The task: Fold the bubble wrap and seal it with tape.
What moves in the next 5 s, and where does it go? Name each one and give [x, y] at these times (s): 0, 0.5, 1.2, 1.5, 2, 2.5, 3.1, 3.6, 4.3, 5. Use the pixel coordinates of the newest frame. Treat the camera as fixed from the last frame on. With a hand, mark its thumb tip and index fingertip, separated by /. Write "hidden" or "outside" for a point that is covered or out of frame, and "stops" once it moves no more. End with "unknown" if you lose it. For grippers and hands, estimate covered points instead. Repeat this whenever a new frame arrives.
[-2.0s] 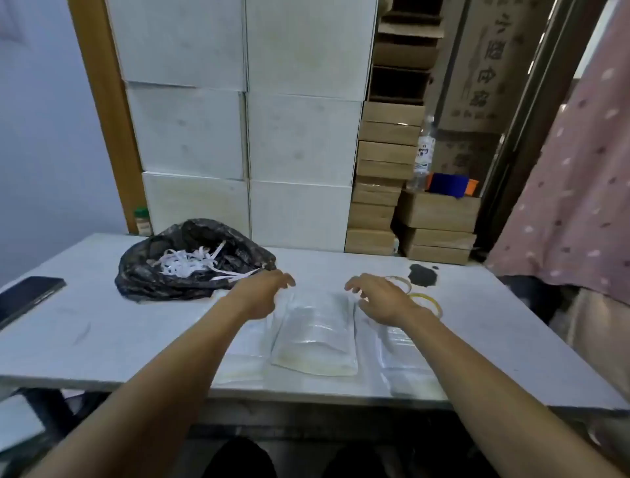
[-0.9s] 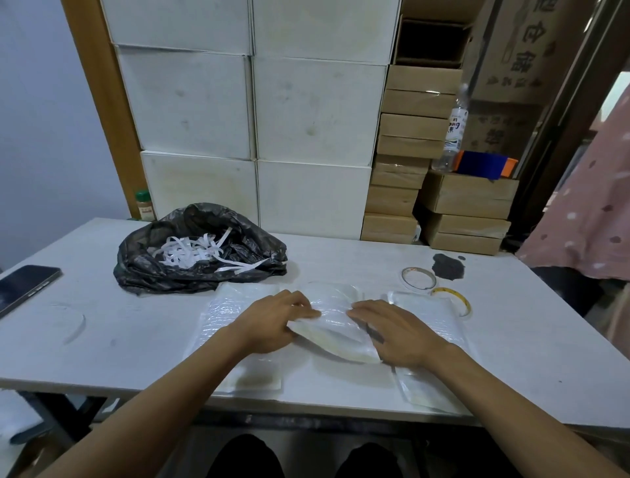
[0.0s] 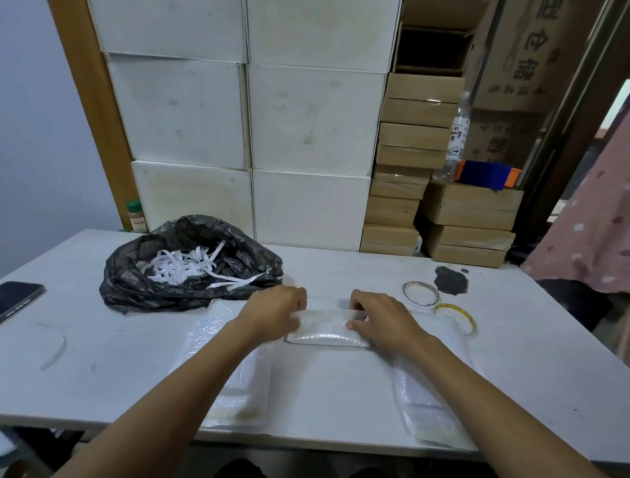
thin white tape roll: [420, 294] [420, 294] [412, 292] [413, 292] [352, 306] [343, 310] [348, 312] hidden hidden hidden
left hand: [297, 316]/[303, 305] [305, 345]/[312, 319] [303, 361]/[319, 338] [311, 354]/[319, 341] [319, 319]/[315, 310] [319, 326]/[319, 331] [313, 318]/[312, 333] [315, 328]/[307, 337] [309, 320]/[331, 319] [317, 330]/[357, 321]
right hand: [349, 321]/[358, 313] [359, 352]/[349, 333] [413, 290]/[418, 300] [410, 300]/[407, 297] [340, 282]/[330, 287] [331, 293]/[322, 297] [341, 312]/[329, 315] [352, 334]/[355, 338] [342, 322]/[340, 318] [364, 329]/[359, 328]

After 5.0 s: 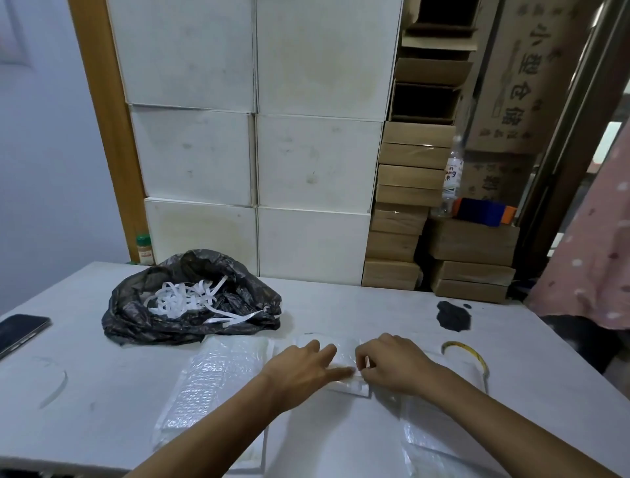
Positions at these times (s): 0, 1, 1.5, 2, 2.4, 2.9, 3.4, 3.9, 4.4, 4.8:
white bubble wrap pouch: [335, 367] [335, 361] [334, 360] [338, 363] [334, 363] [312, 365] [302, 362] stops
left hand: [317, 366]/[358, 357] [317, 381]/[357, 351] [330, 388]/[354, 351] [334, 381]/[326, 356] [296, 360]/[311, 342] [296, 366]/[307, 343] [296, 365]/[302, 360] [295, 368]/[295, 367] [295, 367]/[303, 363] [292, 366]/[302, 361]
right hand: [365, 366]/[360, 365] [384, 318]/[377, 305] [381, 328]/[378, 331] [355, 353]/[363, 351] [362, 361]/[372, 350] [324, 360]/[322, 357] [310, 362]/[324, 362] [297, 367]/[310, 359] [304, 365]/[316, 363] [304, 365]/[314, 361]

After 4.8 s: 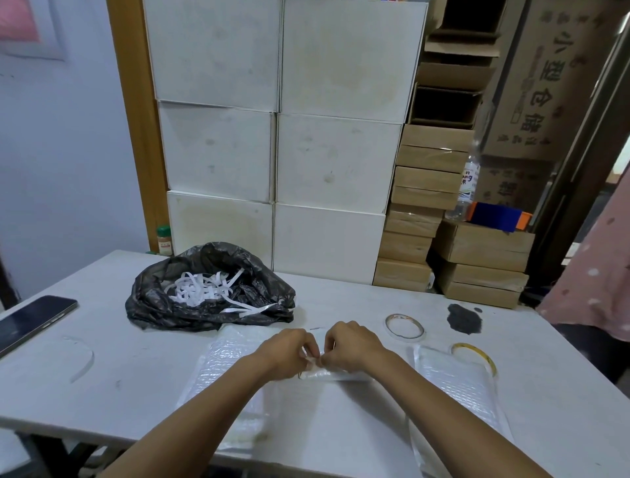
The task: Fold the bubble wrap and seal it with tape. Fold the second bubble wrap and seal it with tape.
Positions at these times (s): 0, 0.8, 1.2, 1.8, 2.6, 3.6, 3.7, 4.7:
white bubble wrap pouch: [321, 357] [328, 358] [343, 355] [344, 356] [340, 349] [342, 294] stops
left hand: [306, 360]/[316, 356] [306, 358]/[317, 354] [305, 359]/[316, 357] [322, 361]/[316, 350] [310, 357]/[333, 330] [339, 305]/[336, 287] [338, 303]/[335, 286] [222, 347]/[224, 333]
right hand: [318, 359]/[327, 356] [338, 341]/[342, 346] [419, 306]/[415, 310] [368, 342]/[371, 352] [340, 363]/[346, 334] [339, 303]/[346, 287] [338, 301]/[344, 285] [287, 361]/[282, 346]

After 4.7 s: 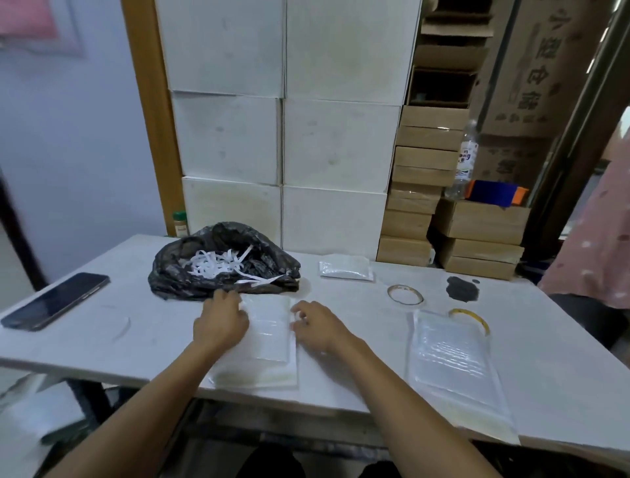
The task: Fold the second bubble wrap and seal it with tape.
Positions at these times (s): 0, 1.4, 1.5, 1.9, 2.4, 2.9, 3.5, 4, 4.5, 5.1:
white bubble wrap pouch: [256, 340] [348, 341] stops
thin white tape roll: [405, 295] [405, 295] [405, 295] [400, 300] [361, 291] [353, 274] [346, 273] [354, 269] [358, 271] [359, 273]
black plastic bag of paper strips: [223, 262] [215, 272] stops
left hand: [238, 312]/[239, 301] [249, 303]/[252, 298] [261, 303]/[267, 299] [306, 299]/[314, 291] [352, 286]/[351, 281] [353, 289]/[351, 282] [337, 275]/[335, 271] [341, 266]/[343, 258] [350, 275]/[362, 264] [345, 276]/[344, 265]
right hand: [296, 323]/[292, 311] [374, 333]/[373, 320] [377, 326]/[375, 318] [410, 309]/[403, 306] [368, 309]/[362, 305] [365, 273]/[358, 260] [380, 265]/[371, 260] [369, 269]/[360, 274] [375, 275]/[364, 280] [376, 277]/[371, 272]

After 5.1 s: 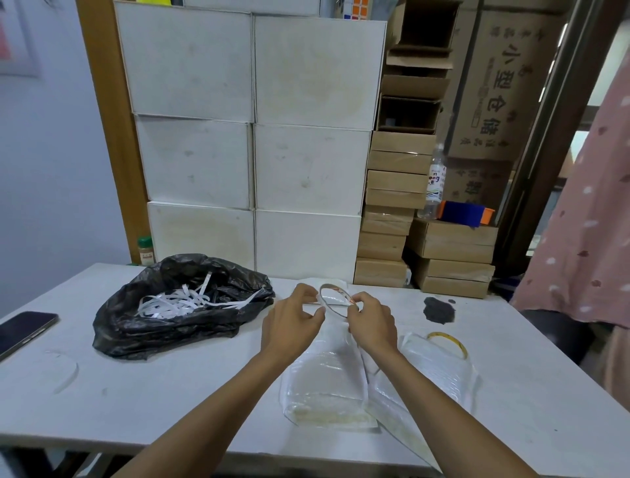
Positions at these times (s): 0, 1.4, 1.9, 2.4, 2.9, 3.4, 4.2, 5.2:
white bubble wrap pouch: [327, 375] [326, 381] [324, 379] [327, 372] [326, 339] [321, 347] [331, 349] [328, 354]
thin white tape roll: [337, 301] [362, 360] hidden hidden hidden hidden hidden [326, 337]
left hand: [321, 307]/[319, 294] [300, 365]/[307, 368] [293, 345]/[294, 317] [283, 379]/[303, 369] [296, 342]/[288, 352] [295, 345]/[294, 340] [309, 347]/[308, 339] [303, 359]/[311, 345]
right hand: [354, 304]/[349, 299] [343, 370]/[369, 378] [366, 333]/[360, 337] [372, 362]/[357, 348] [345, 337]/[345, 333] [349, 342]/[341, 337] [368, 338]/[359, 325] [313, 325]/[314, 334]

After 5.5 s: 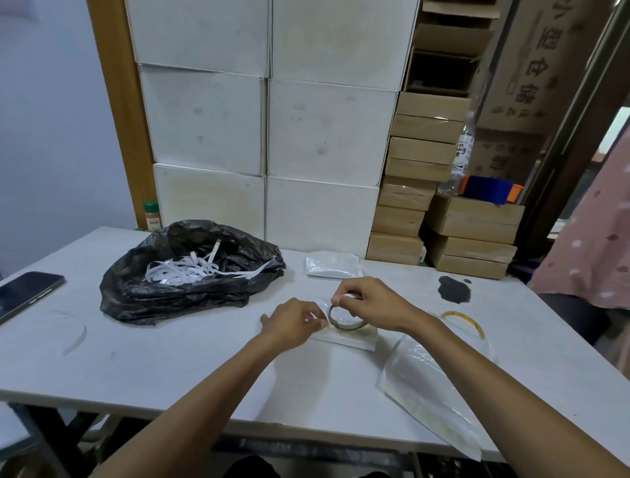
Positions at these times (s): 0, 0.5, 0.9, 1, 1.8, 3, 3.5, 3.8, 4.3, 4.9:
white bubble wrap pouch: [344, 327] [345, 326] [347, 326] [352, 331] [351, 326] [349, 324] [343, 325] [333, 322] [322, 322] [322, 322]
thin white tape roll: [348, 311] [373, 315] hidden hidden hidden [399, 312] stops
left hand: [326, 319]/[324, 322] [325, 324]/[324, 326] [322, 324]/[332, 313] [317, 329]/[351, 321] [330, 333]/[364, 326] [342, 333]/[360, 323] [313, 328]/[333, 314] [314, 329]/[319, 325] stops
right hand: [335, 297]/[335, 307] [359, 305]/[363, 312] [371, 321]/[367, 323] [371, 323]/[367, 324] [387, 311]/[385, 307] [396, 292]/[396, 281] [364, 332]/[369, 330] [357, 327]/[350, 326] [338, 325]/[336, 330] [336, 324]/[337, 327]

